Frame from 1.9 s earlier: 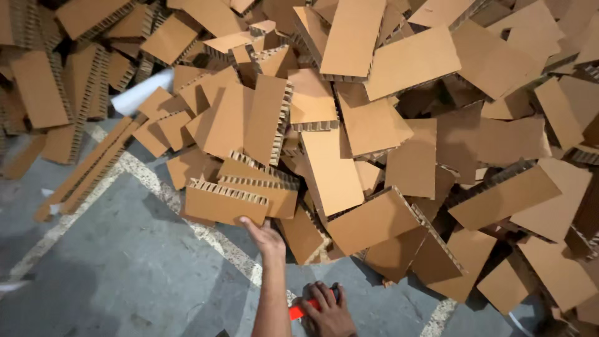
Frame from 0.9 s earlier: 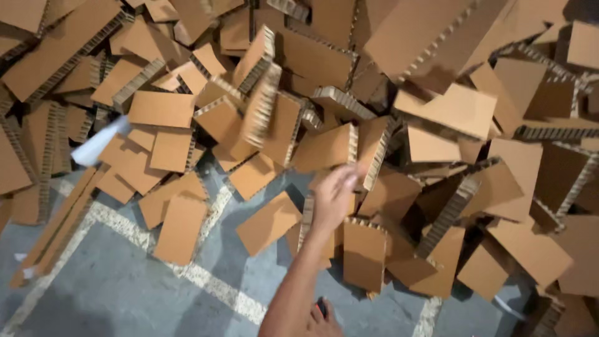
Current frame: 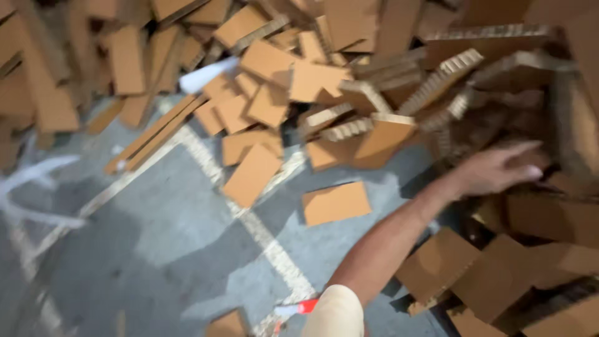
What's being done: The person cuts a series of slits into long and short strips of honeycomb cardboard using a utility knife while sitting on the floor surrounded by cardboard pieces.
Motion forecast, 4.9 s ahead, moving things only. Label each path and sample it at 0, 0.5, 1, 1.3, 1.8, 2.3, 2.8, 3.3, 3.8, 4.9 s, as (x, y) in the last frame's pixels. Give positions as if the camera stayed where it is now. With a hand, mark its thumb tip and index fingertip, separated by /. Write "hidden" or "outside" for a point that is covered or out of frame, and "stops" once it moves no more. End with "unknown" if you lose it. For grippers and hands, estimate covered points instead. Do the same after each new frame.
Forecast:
red utility knife: (305, 306) (326, 327) (316, 323) (309, 320) (318, 320) (328, 320) (317, 305) (315, 295) (317, 299) (330, 312)
flat cardboard rectangle: (252, 175) (259, 189) hidden hidden hidden hidden hidden hidden hidden hidden
left hand: (528, 167)/(536, 157) (247, 161)/(233, 157) (392, 182)/(388, 149) (291, 317)/(286, 293) outside outside outside unknown
right hand: (320, 318)/(321, 296) (321, 310)/(321, 291) (312, 305)/(311, 284) (296, 306)/(294, 284) unknown

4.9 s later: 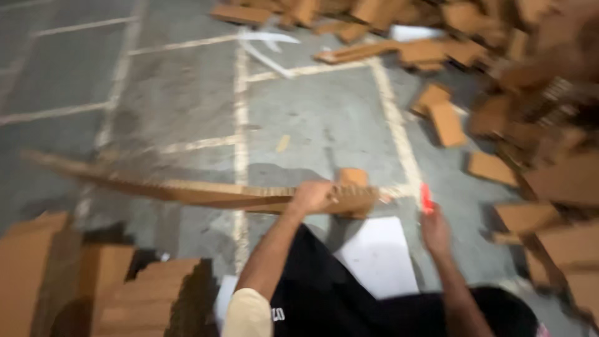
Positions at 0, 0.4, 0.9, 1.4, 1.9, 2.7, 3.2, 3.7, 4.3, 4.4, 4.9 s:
red utility knife: (427, 200) (383, 207) (371, 200) (370, 196) (369, 224) (366, 198) (364, 186) (362, 202) (461, 224) (456, 217) (366, 195)
long honeycomb cardboard strip: (201, 192) (214, 192) (207, 188) (221, 175) (203, 188) (211, 187) (217, 182) (223, 178) (200, 189) (204, 187) (212, 183)
thin cardboard sliver: hidden hidden hidden hidden (374, 190) (531, 176) stops
left hand: (336, 201)/(333, 190) (340, 188)/(335, 176) (337, 187)/(332, 177) (340, 181)/(333, 171) (339, 188)/(334, 176) (348, 187)/(342, 176) (347, 184)/(345, 172) (347, 187)/(343, 175) (316, 195)/(317, 181) (317, 193)/(318, 177) (346, 182)/(341, 172)
right hand: (420, 211)/(427, 203) (380, 229)/(388, 209) (368, 224)/(373, 201) (365, 225)/(372, 202) (371, 245)/(372, 216) (363, 224)/(371, 197) (361, 215)/(368, 188) (359, 235)/(365, 210) (436, 232)/(465, 217) (434, 232)/(462, 211) (363, 221)/(370, 195)

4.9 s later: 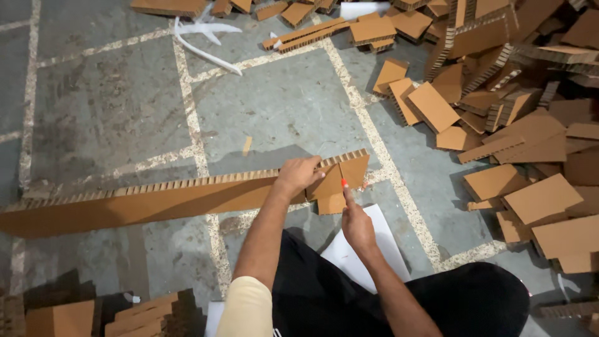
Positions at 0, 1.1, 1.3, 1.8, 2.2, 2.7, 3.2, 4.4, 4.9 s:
red utility knife: (344, 184) (391, 180) (454, 171) (341, 185) (339, 182) (338, 182) (406, 198) (339, 192) (429, 198)
long honeycomb cardboard strip: (183, 198) (222, 194) (239, 193) (186, 201) (186, 201) (193, 196) (167, 198) (208, 199) (189, 203)
small cardboard block: hidden (408, 107) (516, 25) stops
small cardboard block: hidden hidden hidden hidden hidden hidden (429, 104) (462, 110) (462, 110)
left hand: (323, 174)/(317, 165) (317, 176)/(313, 163) (297, 184)/(298, 166) (321, 177)/(316, 163) (321, 176)/(315, 164) (323, 175)/(315, 166) (292, 178)/(293, 167) (321, 175)/(312, 166) (293, 187)/(296, 169)
right hand: (345, 211)/(349, 184) (380, 195)/(395, 176) (437, 183)/(470, 165) (343, 211)/(347, 184) (340, 210)/(343, 183) (339, 209)/(342, 186) (390, 209)/(408, 190) (341, 220)/(343, 196) (409, 206)/(425, 190)

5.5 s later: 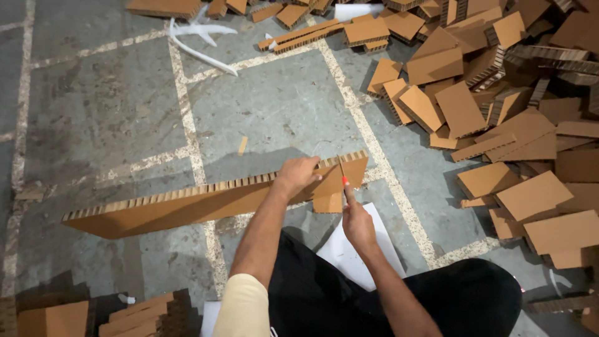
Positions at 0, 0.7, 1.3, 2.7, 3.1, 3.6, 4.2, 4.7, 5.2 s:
red utility knife: (344, 182) (339, 174) (431, 203) (337, 202) (433, 194) (340, 187) (337, 196) (459, 197) (340, 185)
long honeycomb cardboard strip: (217, 201) (218, 198) (201, 204) (234, 198) (219, 204) (246, 198) (251, 193) (234, 203) (265, 194)
small cardboard block: hidden hidden hidden hidden hidden hidden (349, 170) (479, 87) (479, 87)
left hand: (322, 177)/(315, 164) (321, 175)/(314, 164) (300, 184)/(300, 167) (322, 180)/(316, 167) (292, 190)/(291, 173) (320, 178)/(313, 168) (322, 176)/(315, 164) (291, 190)/(293, 171) (322, 178)/(318, 166)
right hand: (346, 208)/(348, 181) (341, 201)/(343, 175) (411, 207)/(436, 198) (345, 232)/(343, 206) (417, 208)/(443, 188) (341, 212)/(343, 184) (341, 220)/(342, 195) (436, 205)/(469, 191) (342, 212)/(345, 185)

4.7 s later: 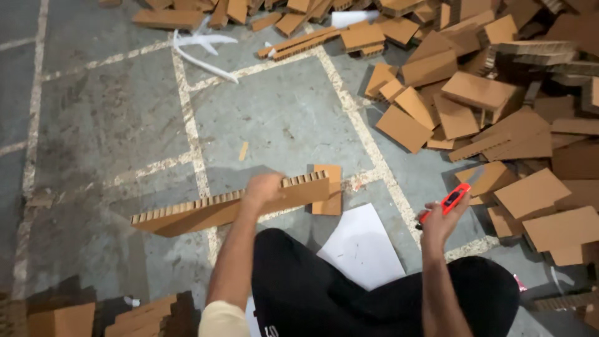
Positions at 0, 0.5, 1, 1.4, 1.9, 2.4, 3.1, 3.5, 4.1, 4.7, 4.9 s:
red utility knife: (452, 199) (334, 189) (335, 183) (345, 214) (368, 198) (340, 184) (337, 203) (436, 203) (338, 187) stops
long honeycomb cardboard strip: (230, 208) (261, 199) (262, 196) (249, 202) (268, 196) (276, 194) (278, 191) (263, 200) (295, 188) stops
small cardboard block: hidden hidden hidden (354, 170) (425, 115) stops
small cardboard block: hidden hidden hidden hidden hidden hidden (351, 176) (401, 100) (366, 77) stops
left hand: (287, 195)/(288, 176) (316, 182)/(312, 171) (318, 182)/(312, 172) (316, 184)/(314, 169) (307, 185)/(302, 175) (319, 181)/(314, 171) (318, 180)/(314, 168) (307, 190)/(309, 168) (316, 180)/(315, 172) stops
right hand: (429, 208)/(462, 194) (336, 216)/(339, 190) (338, 212)/(340, 186) (352, 226)/(355, 200) (365, 216)/(375, 187) (343, 211)/(345, 183) (342, 230)/(340, 204) (417, 202)/(448, 190) (340, 213)/(343, 186) stops

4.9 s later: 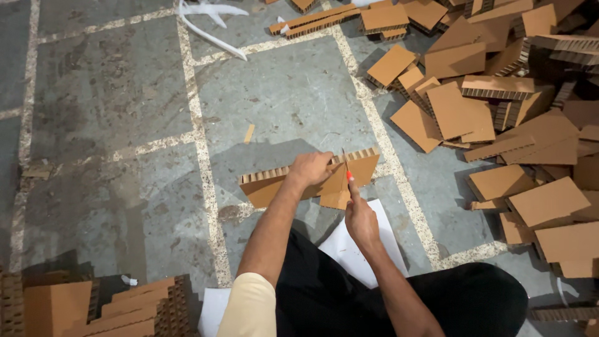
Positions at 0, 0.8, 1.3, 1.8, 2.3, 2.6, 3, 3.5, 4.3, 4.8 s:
red utility knife: (349, 176) (345, 199) (351, 197) (404, 192) (357, 183) (353, 182) (349, 179) (348, 172) (342, 199) (425, 192)
long honeycomb cardboard strip: (309, 180) (309, 181) (298, 182) (318, 176) (329, 172) (326, 174) (327, 174) (329, 171) (327, 174) (322, 178)
small cardboard block: hidden hidden (352, 146) (410, 108) stops
small cardboard block: hidden hidden hidden hidden hidden hidden hidden hidden (359, 170) (419, 81)
right hand: (350, 205)/(355, 176) (349, 225)/(348, 199) (357, 207)/(359, 182) (397, 203)/(418, 183) (356, 208)/(365, 183) (352, 207)/(357, 180) (350, 207)/(352, 178) (347, 200)/(352, 172) (347, 226)/(347, 200) (410, 201)/(437, 182)

